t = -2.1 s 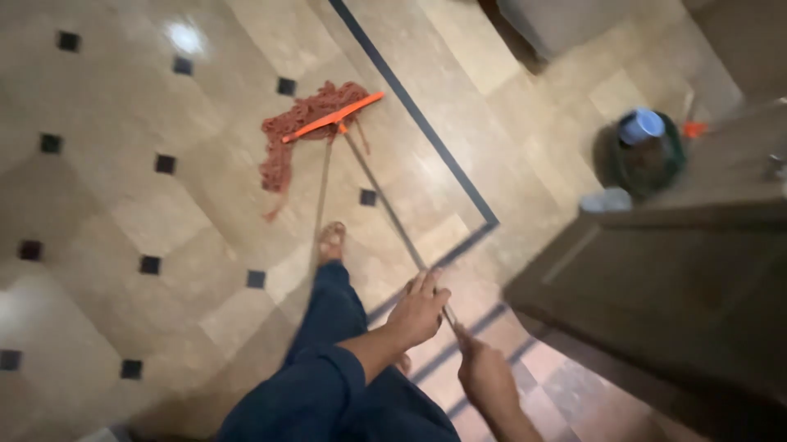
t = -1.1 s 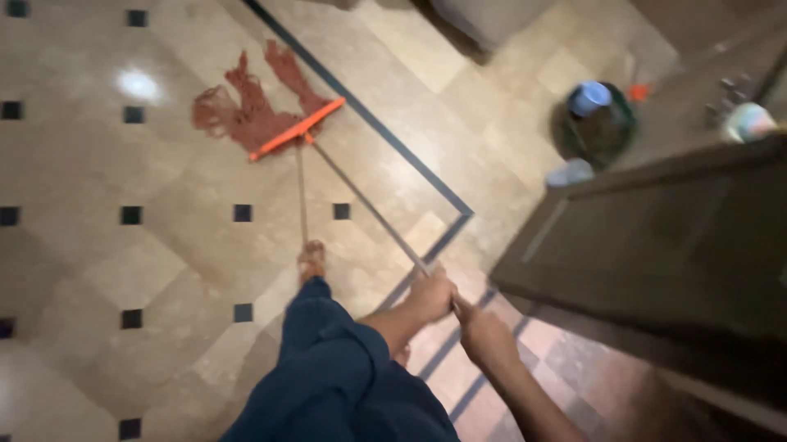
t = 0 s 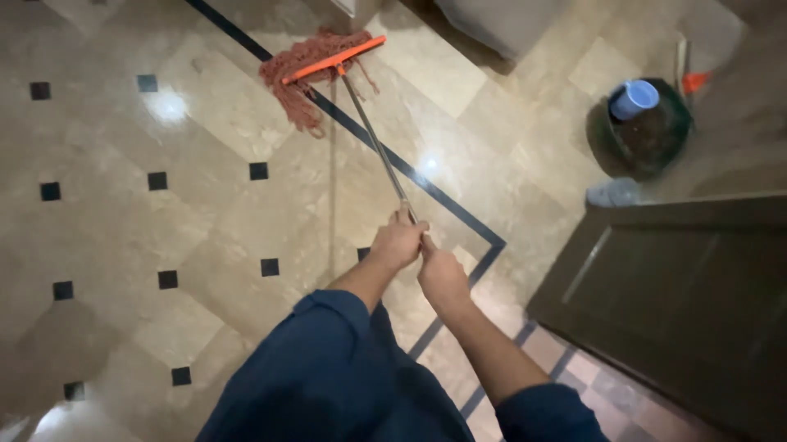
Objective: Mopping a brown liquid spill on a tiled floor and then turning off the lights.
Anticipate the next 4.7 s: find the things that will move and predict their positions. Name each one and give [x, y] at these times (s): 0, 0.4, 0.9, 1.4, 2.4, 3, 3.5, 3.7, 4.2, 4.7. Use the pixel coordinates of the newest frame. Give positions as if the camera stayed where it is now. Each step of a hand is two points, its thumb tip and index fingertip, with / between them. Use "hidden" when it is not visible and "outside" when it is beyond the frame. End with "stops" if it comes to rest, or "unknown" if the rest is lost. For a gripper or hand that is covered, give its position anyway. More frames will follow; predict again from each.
orange string mop with metal handle: [371, 133] [383, 145] [500, 335] [552, 269] [535, 169] [636, 387] [639, 214] [625, 177] [583, 311] outside
left hand: [423, 242]/[428, 231] [446, 261]/[448, 254] outside [611, 435]/[619, 425] [565, 280]/[569, 269] outside [704, 339]/[700, 340] [679, 281]/[678, 277] [596, 435]/[592, 422] outside
right hand: [428, 255]/[421, 234] [454, 274]/[449, 256] outside outside/[633, 440] [606, 304]/[593, 285] outside [782, 386]/[768, 356] [732, 315]/[716, 290] outside outside

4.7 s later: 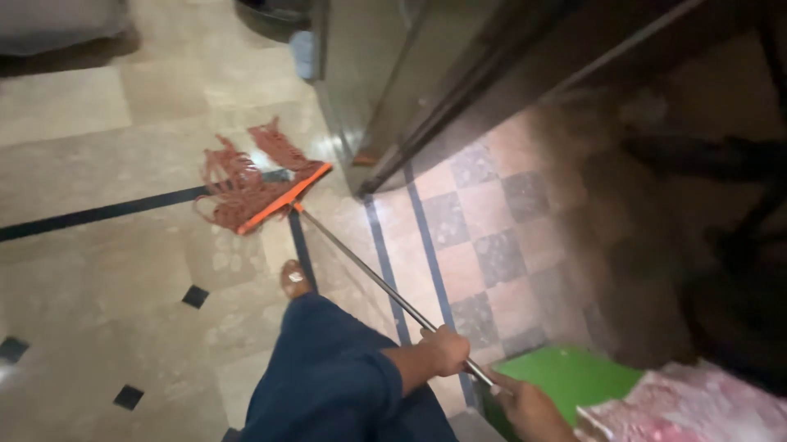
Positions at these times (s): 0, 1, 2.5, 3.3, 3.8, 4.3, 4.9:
orange string mop with metal handle: [354, 259] [320, 238] [284, 300] [480, 283] [392, 359] outside outside
left hand: [464, 372]/[454, 364] [443, 264]/[428, 262] [388, 263]/[372, 260] [566, 234]/[557, 234] [463, 296]/[444, 294] [362, 373]/[354, 369] [253, 373]/[250, 375]
right hand: [498, 392]/[484, 368] [478, 275]/[464, 263] [441, 258]/[419, 255] unknown

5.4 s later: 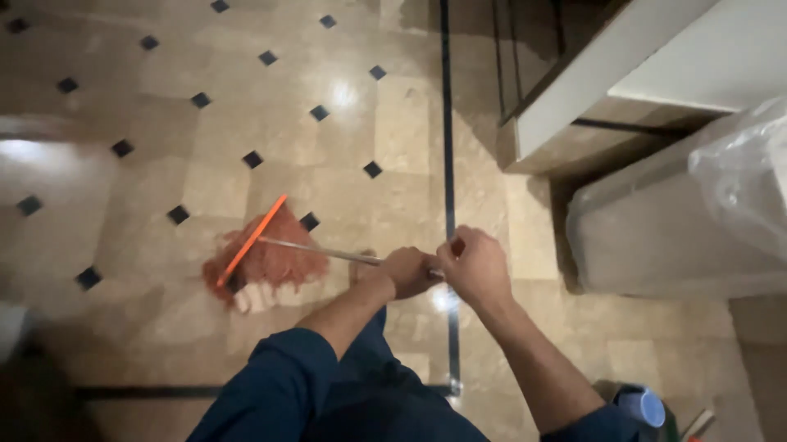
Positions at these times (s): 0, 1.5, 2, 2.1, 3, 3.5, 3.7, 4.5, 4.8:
orange string mop with metal handle: [322, 252] outside outside outside outside outside outside outside outside
left hand: [440, 279]/[437, 277] outside outside outside outside outside outside outside outside
right hand: [443, 246]/[453, 252] outside outside outside outside outside outside outside outside

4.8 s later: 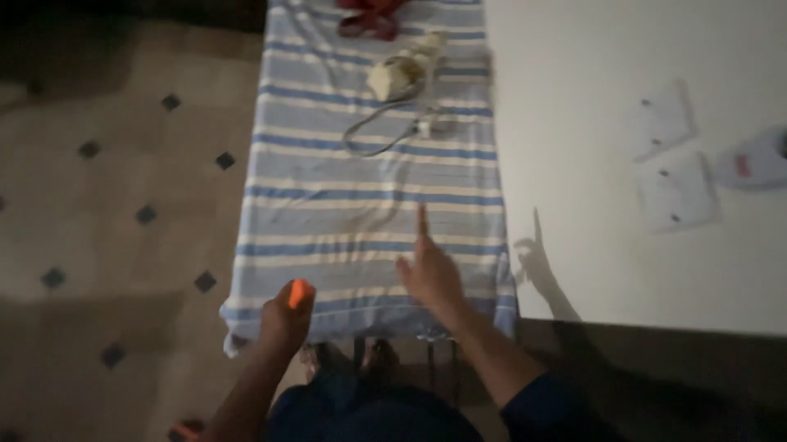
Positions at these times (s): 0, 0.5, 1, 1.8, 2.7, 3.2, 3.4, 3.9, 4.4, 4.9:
orange string mop with metal handle: [298, 296] outside outside outside [182, 294] [232, 281] [219, 286] [132, 349] outside outside
left hand: [305, 291]/[303, 300] [285, 336]/[285, 329] [166, 393]/[166, 389] [7, 392]/[10, 367] [209, 300]/[212, 302] [249, 279]/[243, 288] [239, 286]/[236, 294] [155, 344]/[158, 356] outside outside
right hand: [399, 257]/[434, 201] [267, 352]/[255, 331] outside/[87, 407] outside [457, 252]/[533, 225] [572, 214]/[677, 184] [549, 202]/[654, 177] [237, 330]/[248, 254] outside outside

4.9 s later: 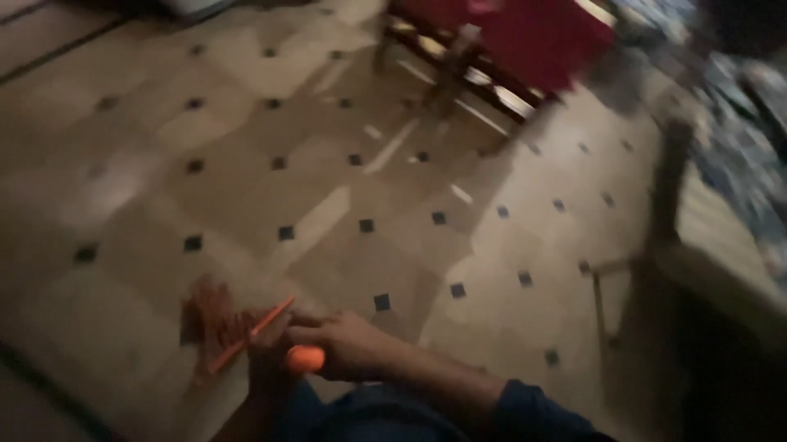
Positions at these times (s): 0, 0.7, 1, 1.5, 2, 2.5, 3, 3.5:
orange string mop with metal handle: [264, 334] [301, 319] [331, 326] [333, 335] [333, 335] [333, 335] hidden hidden
left hand: [305, 335]/[301, 322] [252, 362]/[258, 355] [285, 399]/[289, 391] [302, 389]/[323, 386] [276, 393]/[275, 393] [533, 215]/[527, 213] [633, 113]/[630, 116] [721, 59]/[718, 62]
right hand: [303, 363]/[290, 345] [282, 396]/[263, 398] [373, 336]/[368, 331] [405, 356]/[394, 348] [368, 374]/[357, 370] [590, 235]/[584, 229] [685, 143]/[682, 143] [752, 87]/[749, 86]

